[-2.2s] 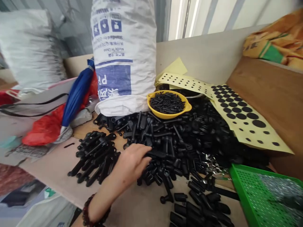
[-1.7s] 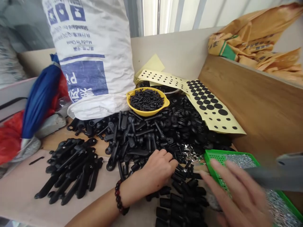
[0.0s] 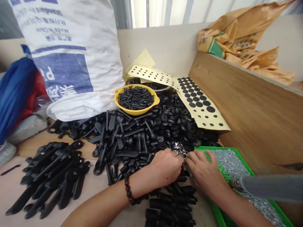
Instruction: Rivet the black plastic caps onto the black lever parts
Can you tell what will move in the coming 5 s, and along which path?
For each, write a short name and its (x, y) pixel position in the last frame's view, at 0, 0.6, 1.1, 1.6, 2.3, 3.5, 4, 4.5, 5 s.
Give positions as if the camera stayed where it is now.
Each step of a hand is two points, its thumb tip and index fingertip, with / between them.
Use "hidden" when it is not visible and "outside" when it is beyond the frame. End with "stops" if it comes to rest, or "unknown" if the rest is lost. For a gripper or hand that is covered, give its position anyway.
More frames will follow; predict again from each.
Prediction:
round black plastic cap: hidden hidden hidden hidden hidden hidden hidden (164, 145) (178, 173)
small metal clip: hidden hidden (179, 158) (174, 163) hidden hidden hidden hidden (181, 180)
left hand: (179, 166)/(177, 166) (182, 165)/(178, 168) (171, 159)/(175, 165) (169, 164)/(171, 165) (170, 165)/(168, 167) (159, 140)/(159, 139) (159, 141)/(158, 138) (164, 150)/(168, 141) (179, 183)/(186, 166)
right hand: (192, 166)/(187, 165) (200, 172)/(186, 168) (190, 168)/(186, 169) (192, 170)/(188, 175) (198, 173)/(192, 176) (197, 173)/(187, 174) (196, 173)/(188, 175) (194, 171)/(183, 172) (188, 182)/(183, 186)

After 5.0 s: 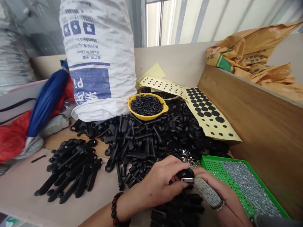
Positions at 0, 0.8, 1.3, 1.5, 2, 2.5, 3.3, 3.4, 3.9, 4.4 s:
round black plastic cap: (185, 174) (177, 175) (180, 180) (181, 179) (173, 178) (173, 181) (177, 188) (179, 188) (182, 192) (184, 201)
small metal clip: (187, 180) (177, 192) (179, 188) (179, 186) (181, 182) (180, 188) (176, 191) (176, 192) (176, 186) (178, 201)
left hand: (186, 183)/(193, 168) (183, 180)/(180, 163) (183, 182)/(186, 170) (180, 188)/(182, 166) (180, 187)/(178, 174) (169, 185)/(179, 177) (182, 188)/(180, 177) (185, 191)/(183, 180) (186, 194)/(185, 182) (186, 209)/(188, 194)
right hand: (194, 182)/(189, 186) (193, 207)/(183, 196) (194, 204)/(180, 192) (192, 204)/(178, 190) (199, 197)/(188, 184) (201, 200)/(186, 194) (201, 205)/(184, 190) (201, 204)/(183, 188) (202, 210)/(183, 202) (204, 214)/(186, 202)

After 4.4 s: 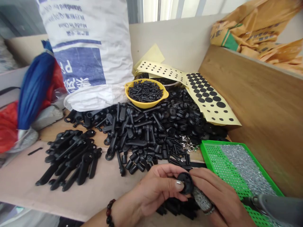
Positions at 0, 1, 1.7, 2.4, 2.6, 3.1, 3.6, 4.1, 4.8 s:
round black plastic cap: (185, 183) (189, 195) (158, 218) (148, 224) (148, 219) (149, 219) (160, 204) (194, 195) (194, 186)
small metal clip: (179, 183) (187, 195) (156, 220) (149, 225) (148, 219) (150, 222) hidden hidden hidden
left hand: (188, 190)/(188, 176) (188, 200)/(190, 188) (154, 226)/(160, 210) (148, 226)/(153, 215) (149, 220)/(152, 209) (152, 220)/(152, 212) (166, 210)/(161, 201) (179, 195)/(179, 185) (143, 163)/(140, 159)
right hand: (204, 193)/(186, 183) (205, 207)/(189, 191) (179, 226)/(162, 217) (161, 225)/(151, 218) (160, 224)/(151, 215) (162, 225)/(150, 212) (175, 217)/(162, 215) (198, 195)/(189, 192) unknown

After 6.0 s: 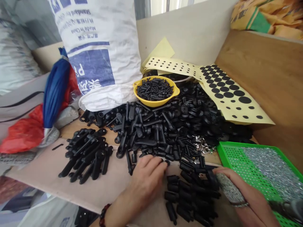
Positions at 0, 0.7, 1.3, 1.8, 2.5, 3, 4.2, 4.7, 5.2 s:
round black plastic cap: (213, 182) (211, 182) (210, 190) (215, 187) (217, 187) (216, 188) (214, 186) stops
black plastic lever: (142, 158) (143, 163) (143, 163) (143, 163) (143, 163) (143, 163) (143, 163) (143, 163) (155, 164)
black plastic cylinder: (166, 163) (188, 179) (194, 182) (205, 184) (210, 188) (207, 185) (206, 184) (203, 184) (199, 183)
left hand: (160, 171)/(168, 167) (187, 178)/(185, 176) (195, 174)/(196, 176) (207, 179)/(206, 180) (208, 189)/(221, 192) (213, 187)/(214, 186) (213, 205)/(212, 199) (170, 178)/(171, 161) (155, 169)/(161, 158)
right hand: (220, 182)/(209, 176) (219, 184)/(208, 178) (218, 192)/(209, 184) (220, 193)/(208, 183) (213, 187)/(209, 193) (216, 188)/(212, 194) (209, 180)/(205, 183) unknown

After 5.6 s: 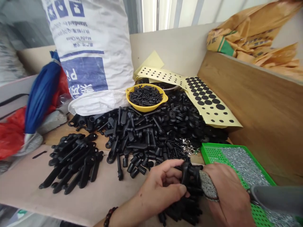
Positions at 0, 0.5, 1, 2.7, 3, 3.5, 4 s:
gray electric screwdriver: (279, 200) (279, 200) (279, 200) hidden outside (300, 133) (295, 135)
round black plastic cap: (199, 177) (200, 173) (204, 173) (214, 160) stops
black plastic lever: (185, 178) (192, 184) (194, 188) (200, 164) stops
left hand: (189, 195)/(187, 165) (197, 195)/(197, 165) (199, 198)/(199, 167) (212, 159)/(213, 161) (216, 160)/(214, 163) (215, 163)/(216, 166) (215, 163)/(216, 165)
right hand: (202, 182)/(201, 187) (204, 177)/(197, 176) (199, 174)/(201, 175) unknown

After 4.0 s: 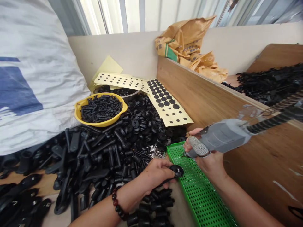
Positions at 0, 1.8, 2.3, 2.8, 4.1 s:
gray electric screwdriver: (223, 136) (259, 173) (227, 137) hidden (222, 168)
black plastic lever: (166, 179) (169, 174) (168, 170) stops
right hand: (191, 140)/(194, 134) (225, 159)/(208, 152) (195, 140)/(192, 135) unknown

